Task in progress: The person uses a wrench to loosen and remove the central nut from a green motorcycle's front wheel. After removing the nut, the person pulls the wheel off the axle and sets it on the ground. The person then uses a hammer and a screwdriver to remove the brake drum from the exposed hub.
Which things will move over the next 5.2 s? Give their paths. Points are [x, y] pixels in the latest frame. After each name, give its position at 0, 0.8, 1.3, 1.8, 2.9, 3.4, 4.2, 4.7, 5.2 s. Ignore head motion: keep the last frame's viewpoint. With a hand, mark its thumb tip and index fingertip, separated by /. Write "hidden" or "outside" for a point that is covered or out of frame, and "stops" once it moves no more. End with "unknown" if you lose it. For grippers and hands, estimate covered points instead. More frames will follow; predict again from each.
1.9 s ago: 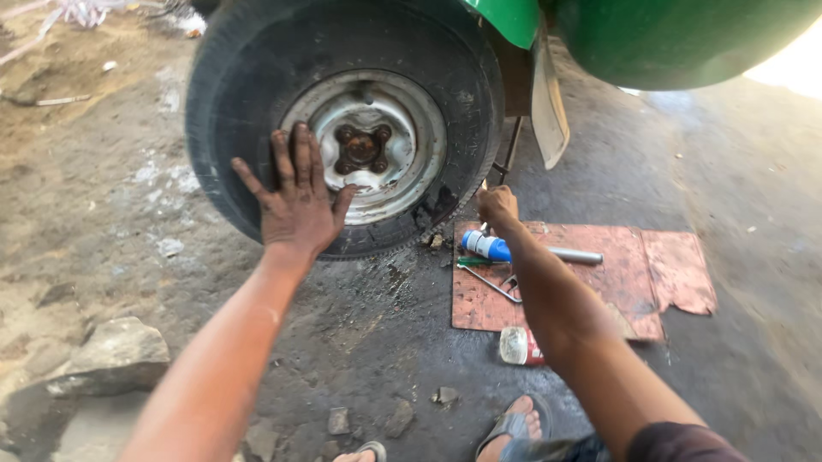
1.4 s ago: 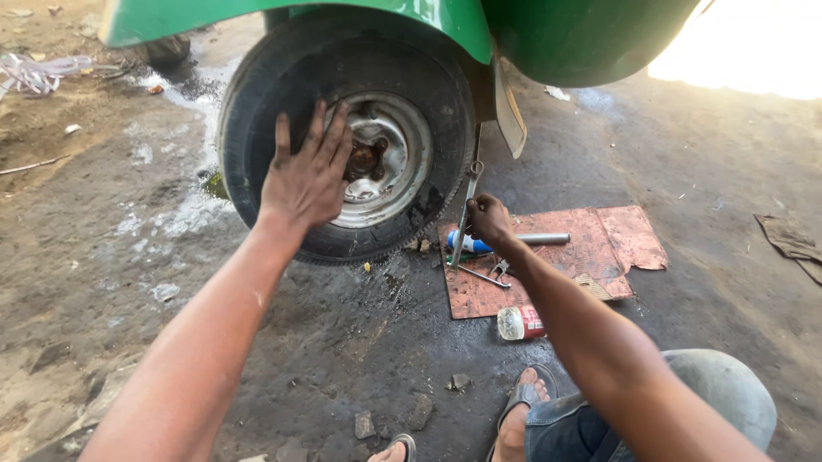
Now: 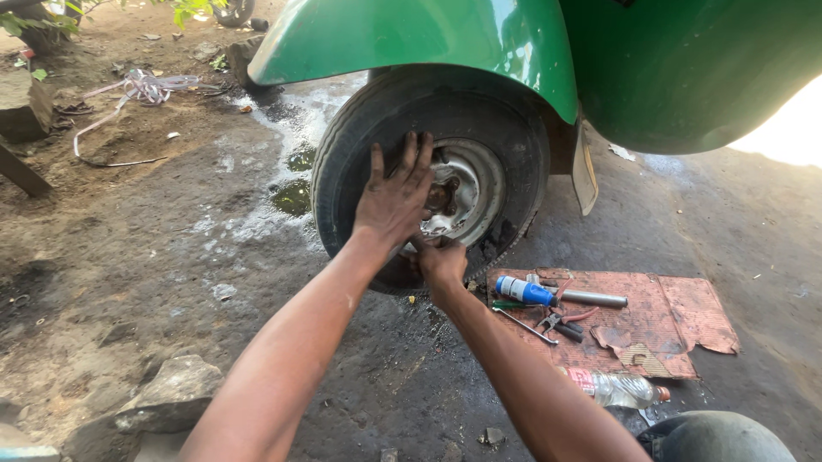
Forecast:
long silver ring wrench: [414, 244] [407, 274] [411, 277] [402, 279] [431, 277] [433, 277] [466, 254] [467, 251] [495, 209]
left hand: [427, 214]/[424, 167] [434, 214]/[445, 157] [437, 211]/[446, 152] [426, 199]/[448, 155] [436, 213]/[457, 157] [427, 215]/[451, 166] [435, 231]/[454, 159] [436, 234]/[453, 162] [438, 235]/[460, 167]
right hand: [412, 235]/[417, 250] [337, 346]/[344, 342] [300, 355]/[305, 351] [308, 362]/[313, 359] [383, 350]/[386, 348] [421, 346]/[424, 342] [475, 320]/[479, 315] [506, 282]/[507, 299] [557, 197]/[553, 192]

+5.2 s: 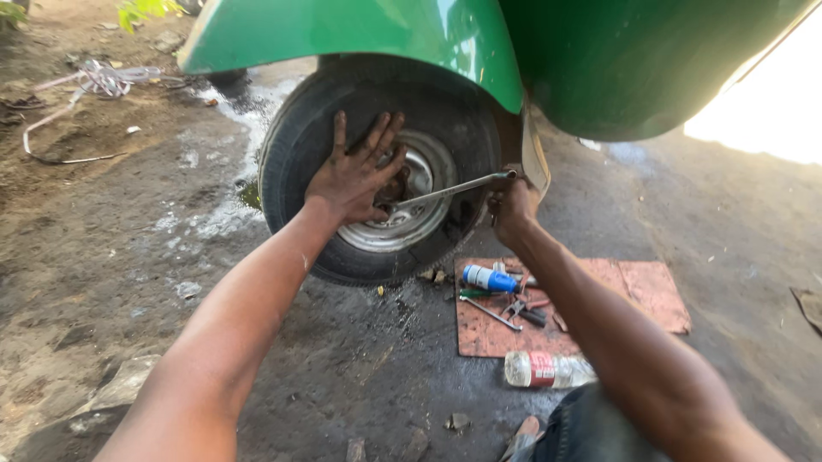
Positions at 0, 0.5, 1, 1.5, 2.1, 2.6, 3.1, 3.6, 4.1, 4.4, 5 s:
long silver ring wrench: [450, 191] [439, 214] [430, 236] [448, 221] stops
left hand: [386, 218]/[404, 149] [325, 156]/[303, 110] [328, 228]/[299, 148] [365, 226]/[390, 203] [381, 211]/[387, 198] [388, 208]/[378, 194] [386, 220]/[379, 219] [379, 213]/[374, 212] [386, 213]/[384, 195] [378, 219]/[378, 212] [378, 224]/[368, 227]
right hand: [509, 178]/[505, 173] [327, 164]/[344, 119] [465, 275]/[469, 265] [475, 225]/[502, 211] [472, 224]/[489, 214] stops

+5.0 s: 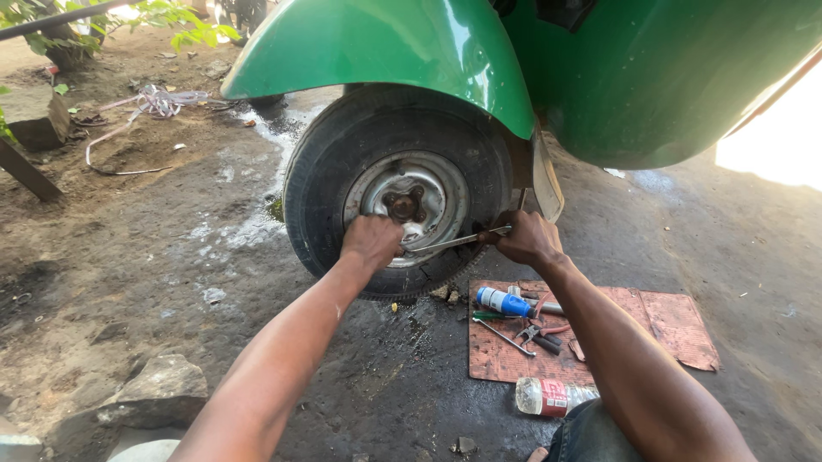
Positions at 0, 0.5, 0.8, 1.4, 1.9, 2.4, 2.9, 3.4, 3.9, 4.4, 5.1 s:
long silver ring wrench: [453, 243] [453, 243] [461, 242] [451, 224] [430, 236] [400, 275] [392, 276] [385, 276] [379, 276] [381, 278] [411, 288]
left hand: [387, 240]/[378, 242] [404, 233]/[388, 228] [393, 223]/[388, 196] [370, 238]/[327, 185] [393, 225]/[350, 169] [388, 212]/[356, 163] [402, 203]/[380, 149] [400, 194]/[419, 135] [401, 221]/[395, 149] [390, 224]/[391, 154] [394, 228]/[376, 159]
right hand: [478, 240]/[493, 234] [477, 239]/[488, 234] [491, 236]/[502, 238] [491, 243]/[493, 258] [460, 261]/[464, 288] [411, 295]/[400, 324] [310, 278]/[294, 285] [298, 274]/[275, 282] [286, 357]/[294, 348] [330, 366]/[338, 359] [346, 369]/[354, 367]

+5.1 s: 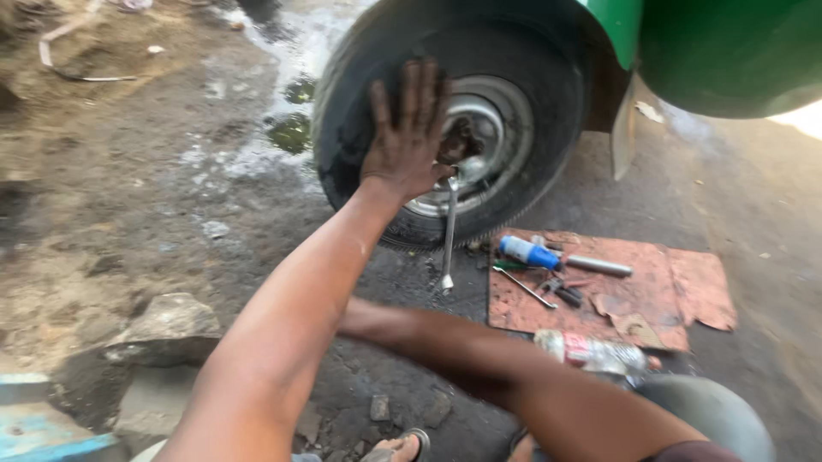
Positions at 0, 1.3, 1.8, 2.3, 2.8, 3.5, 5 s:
long silver ring wrench: [451, 231] [486, 201] [525, 118] [391, 183] [495, 157] [524, 164] [529, 176]
left hand: [457, 167]/[447, 80] [441, 172]/[466, 69] [449, 167]/[490, 59] [428, 139]/[393, 75] [435, 168]/[450, 113] [446, 172]/[453, 135] [443, 170]/[441, 144]
right hand: [381, 312]/[388, 310] [526, 228]/[519, 231] [587, 94]/[598, 71] [348, 235]/[346, 217] [531, 192]/[552, 188] [551, 171]/[575, 177] [558, 184]/[577, 197]

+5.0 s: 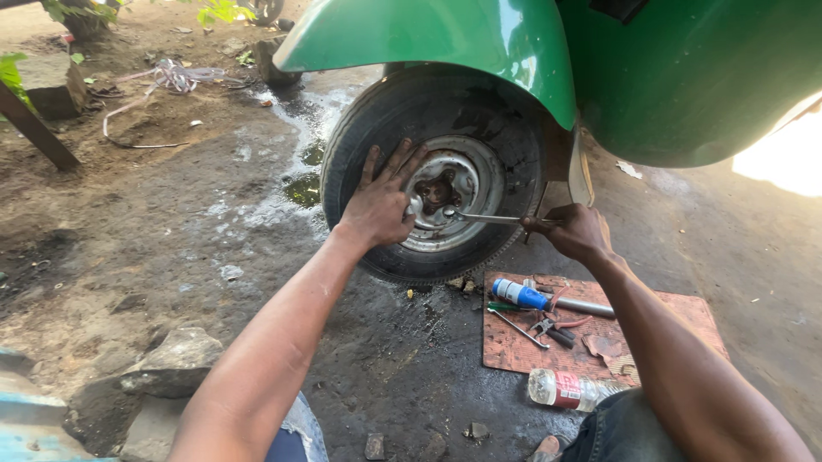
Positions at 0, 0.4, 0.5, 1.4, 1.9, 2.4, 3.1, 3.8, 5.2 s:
long silver ring wrench: [498, 219] [488, 229] [477, 232] [398, 262] [408, 266] [405, 261] [419, 283] [423, 272] [476, 239]
left hand: [416, 212]/[416, 191] [420, 218]/[419, 163] [424, 221]/[420, 159] [429, 205]/[424, 145] [429, 202]/[422, 152] [431, 198]/[432, 163] [428, 198]/[426, 160] [422, 188]/[422, 156] [418, 185]/[431, 153]
right hand: [522, 226]/[542, 238] [507, 236]/[516, 253] [497, 244]/[502, 266] [392, 271]/[375, 297] [403, 272]/[396, 301] [338, 332]/[342, 330] [351, 334]/[351, 334] [377, 339]/[379, 337] [471, 309]/[479, 309]

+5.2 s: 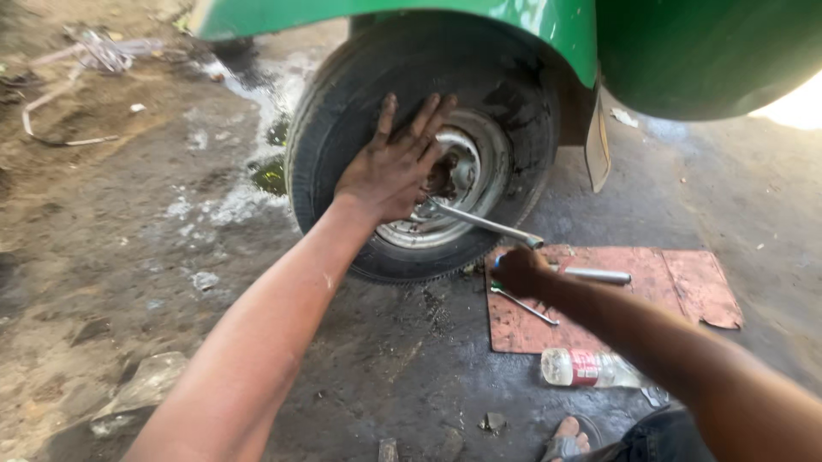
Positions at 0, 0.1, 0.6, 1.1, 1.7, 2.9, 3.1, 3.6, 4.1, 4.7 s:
long silver ring wrench: [485, 223] [487, 227] [495, 214] [486, 80] [444, 225] [514, 193] [514, 198] [513, 199] [519, 199] [524, 195]
left hand: [421, 178]/[433, 138] [427, 184]/[446, 137] [436, 206]/[445, 140] [446, 139]/[415, 121] [419, 213]/[356, 129] [399, 225]/[403, 200] [435, 211]/[444, 156] [421, 210]/[408, 200] [419, 204]/[408, 199] [445, 184]/[443, 158]
right hand: [487, 301]/[496, 299] [491, 292]/[498, 298] [545, 219]/[539, 219] [467, 100]/[514, 46] [469, 306]/[464, 290] [545, 201]/[565, 206] [544, 204]/[568, 208] [543, 204]/[566, 201] [549, 205]/[573, 203] [556, 199]/[575, 204]

